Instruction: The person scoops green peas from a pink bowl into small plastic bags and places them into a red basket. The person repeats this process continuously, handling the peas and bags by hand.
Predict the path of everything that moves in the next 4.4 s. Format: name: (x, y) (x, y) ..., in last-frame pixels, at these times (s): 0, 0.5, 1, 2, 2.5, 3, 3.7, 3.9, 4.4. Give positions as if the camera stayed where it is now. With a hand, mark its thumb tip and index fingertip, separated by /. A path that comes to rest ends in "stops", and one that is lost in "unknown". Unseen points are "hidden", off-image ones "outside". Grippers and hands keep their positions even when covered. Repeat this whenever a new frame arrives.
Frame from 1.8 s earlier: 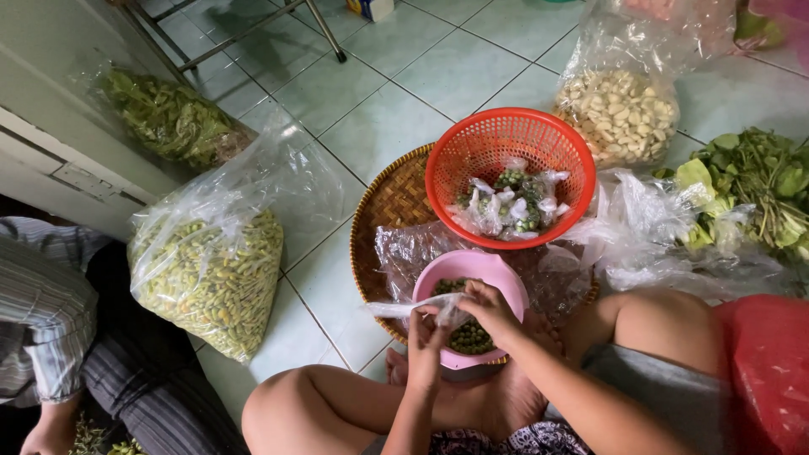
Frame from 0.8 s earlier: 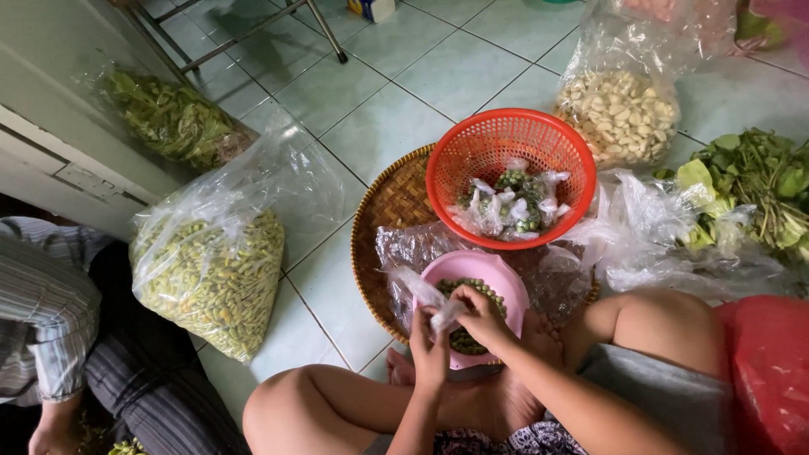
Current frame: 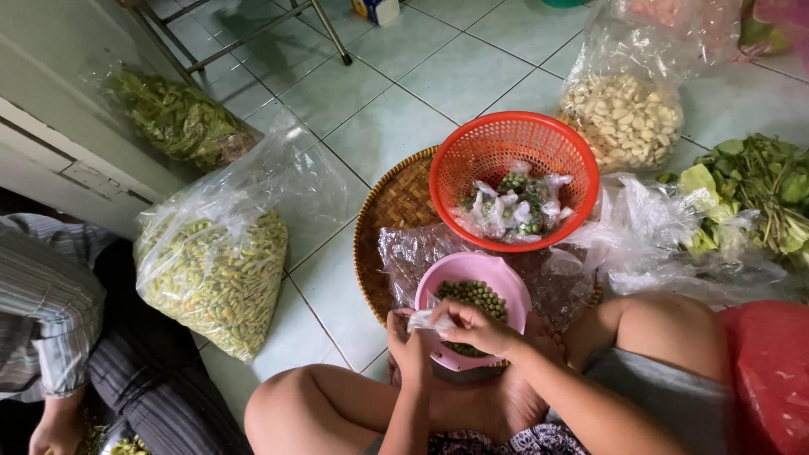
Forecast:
small clear plastic bag: (430, 320) (445, 301) (448, 305) (449, 305) (445, 308) (443, 301) stops
handful of green peas: hidden hidden hidden (481, 301) (456, 311) (468, 310) (482, 308) (467, 294) (456, 311)
left hand: (417, 328)/(413, 315) (445, 326)/(444, 308) (439, 334)/(449, 319) (451, 328)/(456, 321) (464, 326)/(464, 326) (453, 320)/(449, 315) (458, 328)/(453, 321) (459, 323)/(459, 324) (460, 326)/(460, 321)
right hand: (442, 335)/(434, 327) (463, 317)/(443, 303) (464, 286)/(464, 289) (477, 308)/(470, 308) (459, 309)/(445, 310) (487, 316)/(485, 312) (476, 319)/(472, 315) (460, 303)/(455, 291) (469, 316)/(447, 320)

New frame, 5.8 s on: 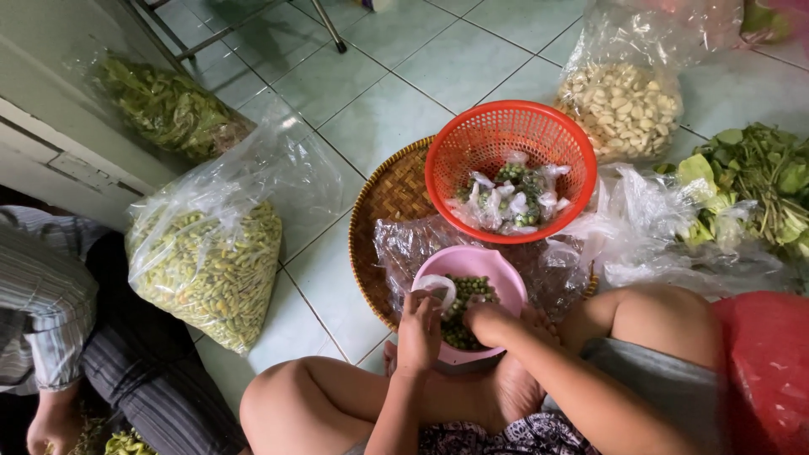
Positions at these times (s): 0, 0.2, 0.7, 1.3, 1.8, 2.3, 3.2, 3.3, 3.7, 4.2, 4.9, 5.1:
small clear plastic bag: (434, 291) (440, 294) (440, 291) (435, 289) (444, 288) (392, 240) (393, 271) stops
small clear plastic bag: hidden hidden hidden hidden hidden (601, 220) (469, 298) (471, 305) (485, 296) (476, 290) (465, 281) (461, 284)
left hand: (438, 309)/(438, 306) (445, 312)/(445, 306) (451, 316)/(453, 302) (433, 307)/(437, 297) (451, 312)/(452, 300) (396, 256)/(396, 248) (460, 318)/(459, 327) (453, 335)/(452, 347) (443, 331)/(448, 326) (421, 326)/(426, 336) (414, 323)/(417, 324) (407, 309)/(413, 325)
right hand: (481, 328)/(476, 325) (483, 311)/(474, 314) (455, 292)/(435, 289) (469, 319)/(475, 326) (461, 305)/(442, 300) (588, 248)/(590, 244) (501, 263)/(498, 256) (516, 255)/(511, 251) (531, 226)/(545, 250) (530, 239)/(536, 247) (534, 228)/(542, 224) (523, 235)/(534, 218)

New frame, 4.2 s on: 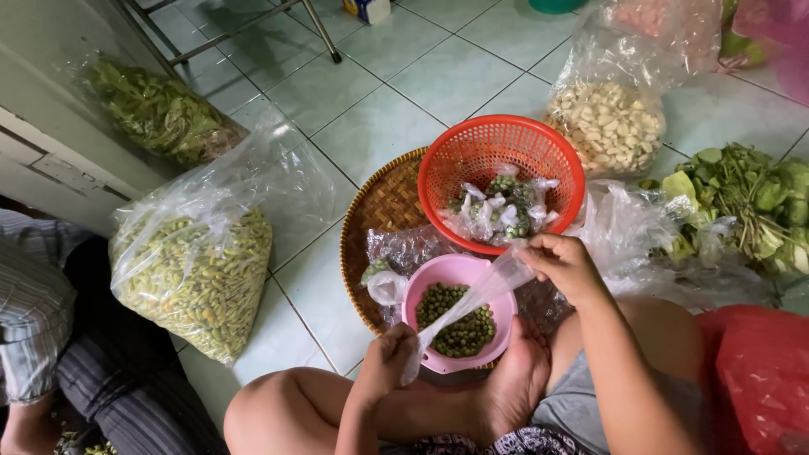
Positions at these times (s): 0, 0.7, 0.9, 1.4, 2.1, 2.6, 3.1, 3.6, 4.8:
small clear plastic bag: (468, 303) (457, 294) (452, 297) (418, 296) (419, 318) (422, 310) (431, 320) (433, 315) (436, 304)
left hand: (412, 339)/(416, 349) (406, 336)/(408, 337) (398, 321)/(404, 337) (380, 325)/(402, 300) (413, 335)/(399, 343) (415, 328)/(408, 319) (424, 331)/(420, 323) (436, 330)/(432, 309) (441, 334)/(440, 319)
right hand: (521, 254)/(527, 261) (524, 242)/(532, 239) (514, 249)/(524, 233) (424, 339)/(439, 294) (422, 345)/(421, 327) (436, 328)/(444, 332) (441, 323)/(440, 322) (448, 317)/(456, 315) (446, 308)/(441, 302)

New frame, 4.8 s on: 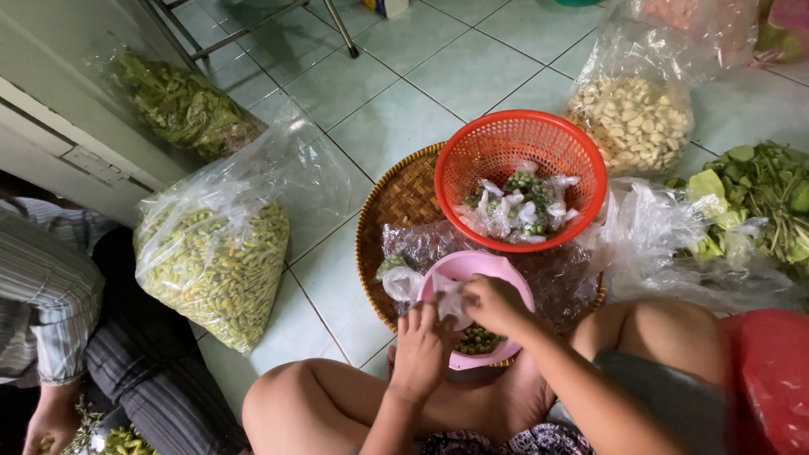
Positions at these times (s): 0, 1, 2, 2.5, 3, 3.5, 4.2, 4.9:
small clear plastic bag: (450, 301) (424, 298) (449, 303) (431, 295) (440, 302) (439, 301) (445, 300) (371, 211)
left hand: (454, 331)/(454, 316) (430, 322)/(432, 311) (460, 331)/(462, 323) (434, 316)/(435, 308) (445, 324)/(442, 318) (455, 325)/(456, 320) (445, 321)/(444, 310) (366, 226)/(369, 224)
right hand: (459, 306)/(455, 300) (468, 339)/(463, 333) (470, 310)/(445, 307) (478, 338)/(478, 307) (485, 341)/(486, 335) (446, 302)/(436, 296) (462, 292)/(455, 287) (637, 283)/(643, 258)

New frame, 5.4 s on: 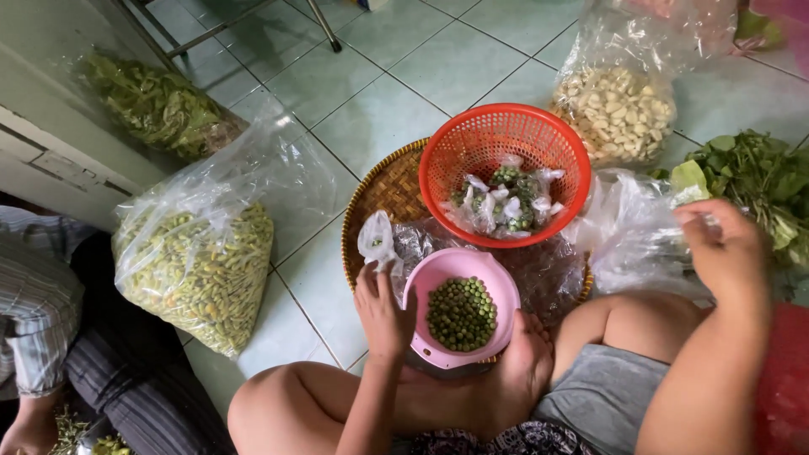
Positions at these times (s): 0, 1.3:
small clear plastic bag: (685, 212) (434, 319)
left hand: (411, 286)/(391, 262) (461, 327)/(438, 313)
right hand: (690, 220)/(679, 218) (439, 301)/(452, 306)

